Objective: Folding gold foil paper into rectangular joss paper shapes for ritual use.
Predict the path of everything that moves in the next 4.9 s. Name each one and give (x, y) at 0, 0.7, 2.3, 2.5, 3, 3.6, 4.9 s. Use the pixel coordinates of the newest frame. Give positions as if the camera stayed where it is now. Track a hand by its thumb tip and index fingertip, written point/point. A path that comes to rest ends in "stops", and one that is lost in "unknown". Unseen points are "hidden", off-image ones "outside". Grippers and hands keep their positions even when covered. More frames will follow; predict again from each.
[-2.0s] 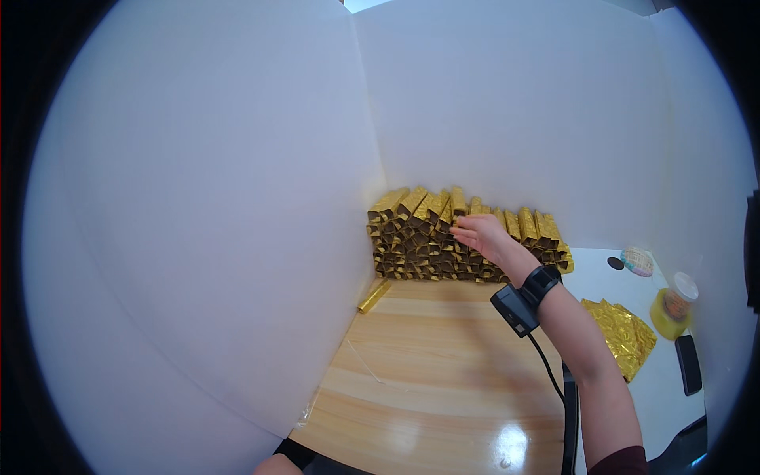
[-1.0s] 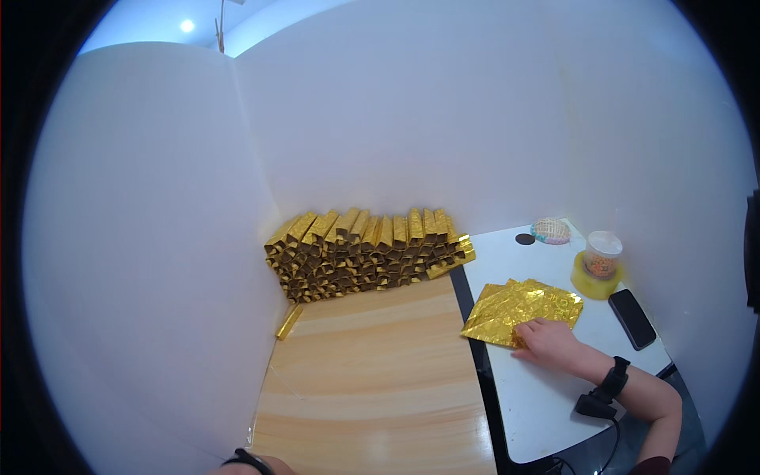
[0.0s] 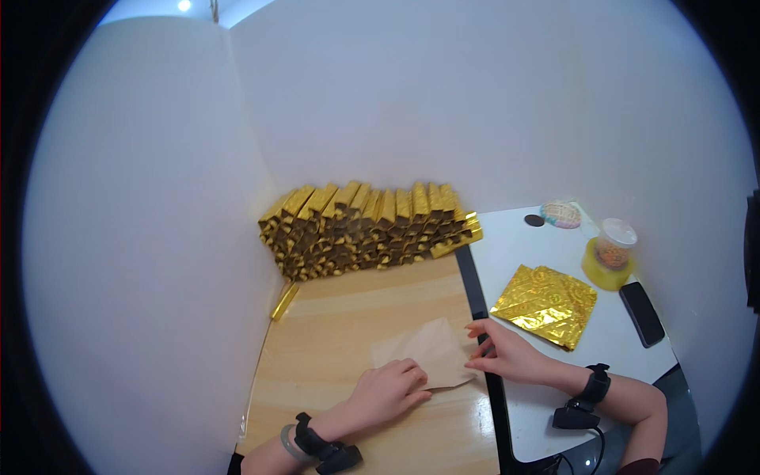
left hand: (425, 395)/(421, 381) (416, 399)/(411, 393) (435, 422)/(429, 393) (439, 415)/(429, 383) (429, 397)/(428, 386) (417, 401)/(410, 395) (414, 408)/(434, 398)
right hand: (467, 362)/(469, 334) (475, 356)/(466, 351) (458, 398)/(445, 375) (456, 393)/(446, 374) (447, 398)/(443, 390) (461, 385)/(463, 378) (452, 390)/(461, 382)

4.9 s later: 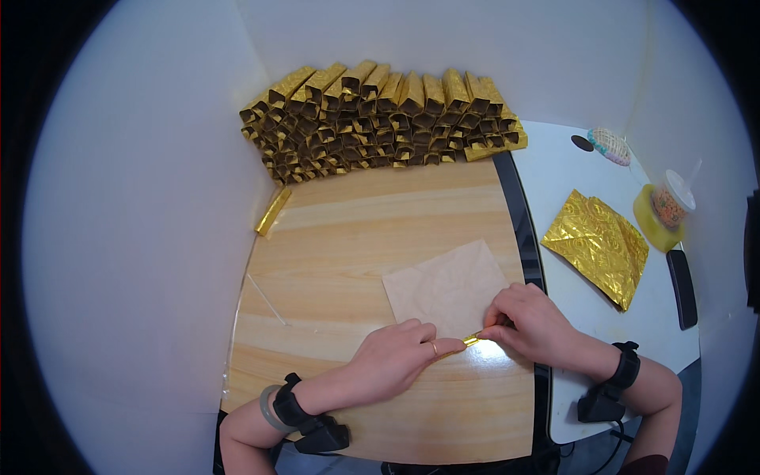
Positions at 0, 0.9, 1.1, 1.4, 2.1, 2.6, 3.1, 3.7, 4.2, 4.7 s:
left hand: (434, 356)/(459, 345) (440, 367)/(462, 352) (439, 367)/(470, 353) (436, 360)/(474, 348) (435, 375)/(461, 327) (432, 374)/(439, 348) (433, 374)/(428, 361) (428, 371)/(450, 359) (432, 379)/(458, 364) (428, 374)/(421, 351)
right hand: (482, 337)/(494, 328) (490, 325)/(502, 314) (497, 323)/(508, 312) (510, 309)/(513, 304) (494, 390)/(522, 313) (474, 427)/(458, 349) (470, 429)/(464, 346) (483, 410)/(501, 324) (489, 400)/(509, 314) (454, 455)/(434, 381)

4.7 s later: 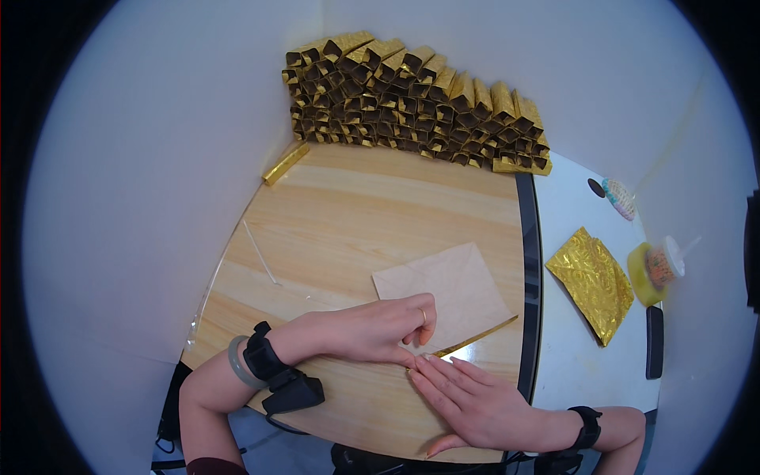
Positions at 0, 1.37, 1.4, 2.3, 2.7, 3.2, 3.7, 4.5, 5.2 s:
gold foil paper sheet with tan backing: (445, 302) (444, 298) (449, 293) (478, 295) (500, 302) (450, 285) (448, 283) (455, 288) (455, 289)
left hand: (413, 366)/(413, 341) (412, 358)/(440, 358) (413, 353)/(437, 352) (413, 299)/(427, 291) (406, 277)/(415, 255) (420, 340)/(418, 332) (425, 339)/(422, 333) (433, 342)/(427, 335) (426, 339)/(451, 332)
right hand: (425, 452)/(421, 373) (509, 352)/(508, 313) (512, 348)/(509, 314) (506, 331)/(497, 320) (496, 344)/(481, 331) (476, 341)/(478, 334) (478, 332)/(483, 323) stops

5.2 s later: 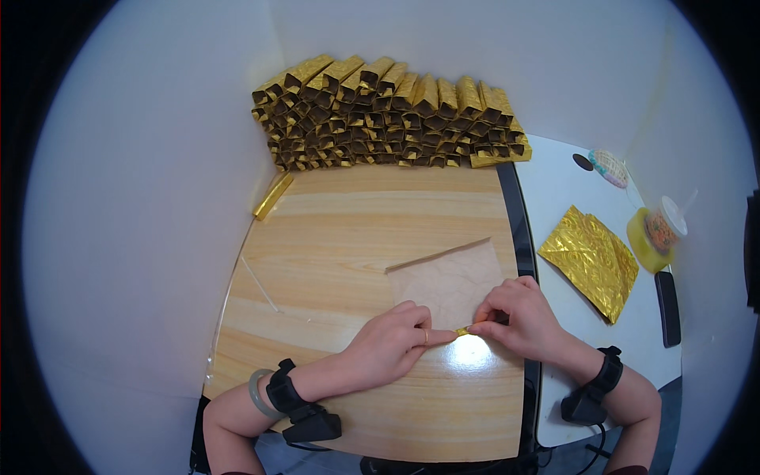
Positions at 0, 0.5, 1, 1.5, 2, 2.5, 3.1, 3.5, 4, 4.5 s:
gold foil paper sheet with tan backing: (449, 291) (437, 292) (435, 295) (438, 293) (436, 292) (436, 294) (437, 294) (436, 293) (437, 284) (461, 264)
left hand: (427, 344)/(450, 334) (422, 356)/(454, 341) (417, 360)/(455, 337) (419, 360)/(454, 338) (428, 354)/(430, 315) (422, 355)/(416, 344) (417, 359)/(414, 347) (414, 361)/(408, 346) (400, 340)/(387, 328) (429, 331)/(432, 312)
right hand: (474, 332)/(484, 324) (480, 321)/(490, 313) (497, 317)/(504, 299) (489, 369)/(483, 319) (466, 380)/(476, 318) (462, 388)/(459, 331) (456, 397)/(460, 325) (495, 377)/(489, 308) (504, 326)/(504, 298) (476, 328)/(480, 324)

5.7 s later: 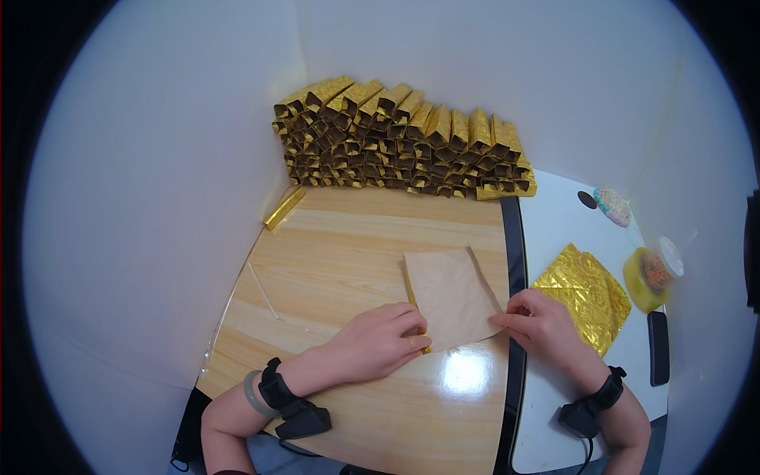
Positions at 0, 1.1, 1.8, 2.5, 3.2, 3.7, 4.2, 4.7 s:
left hand: (418, 352)/(428, 342) (422, 360)/(416, 351) (420, 350)/(420, 342) (414, 353)/(413, 348) (414, 345)/(414, 340) (412, 360)/(446, 347) (395, 377)/(410, 351) (393, 334)/(393, 304)
right hand: (509, 331)/(493, 317) (497, 342)/(499, 336) (495, 342)/(498, 335) (491, 346)/(494, 341) (495, 356)/(484, 345) (497, 366)/(479, 340) (507, 360)/(490, 338) (451, 419)/(431, 366)

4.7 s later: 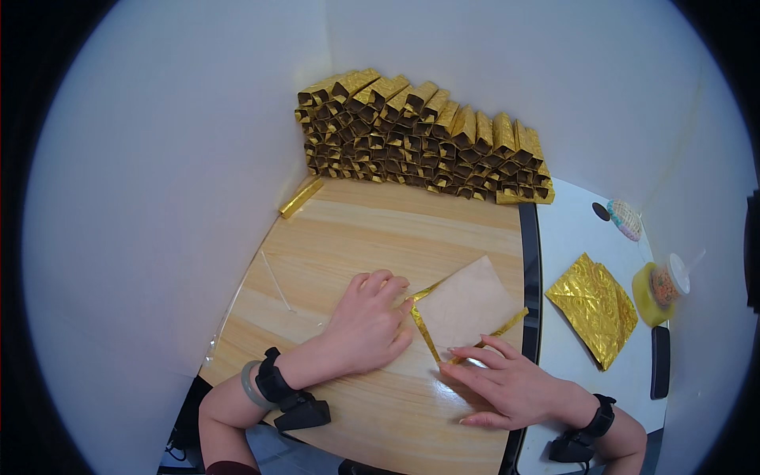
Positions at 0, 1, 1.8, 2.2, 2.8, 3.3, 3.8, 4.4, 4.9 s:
gold foil paper sheet with tan backing: (467, 310) (471, 315) (469, 316) (470, 317) (457, 327) (450, 329) stops
right hand: (460, 420)/(444, 366) (483, 389)/(470, 330) (446, 368)/(446, 288) unknown

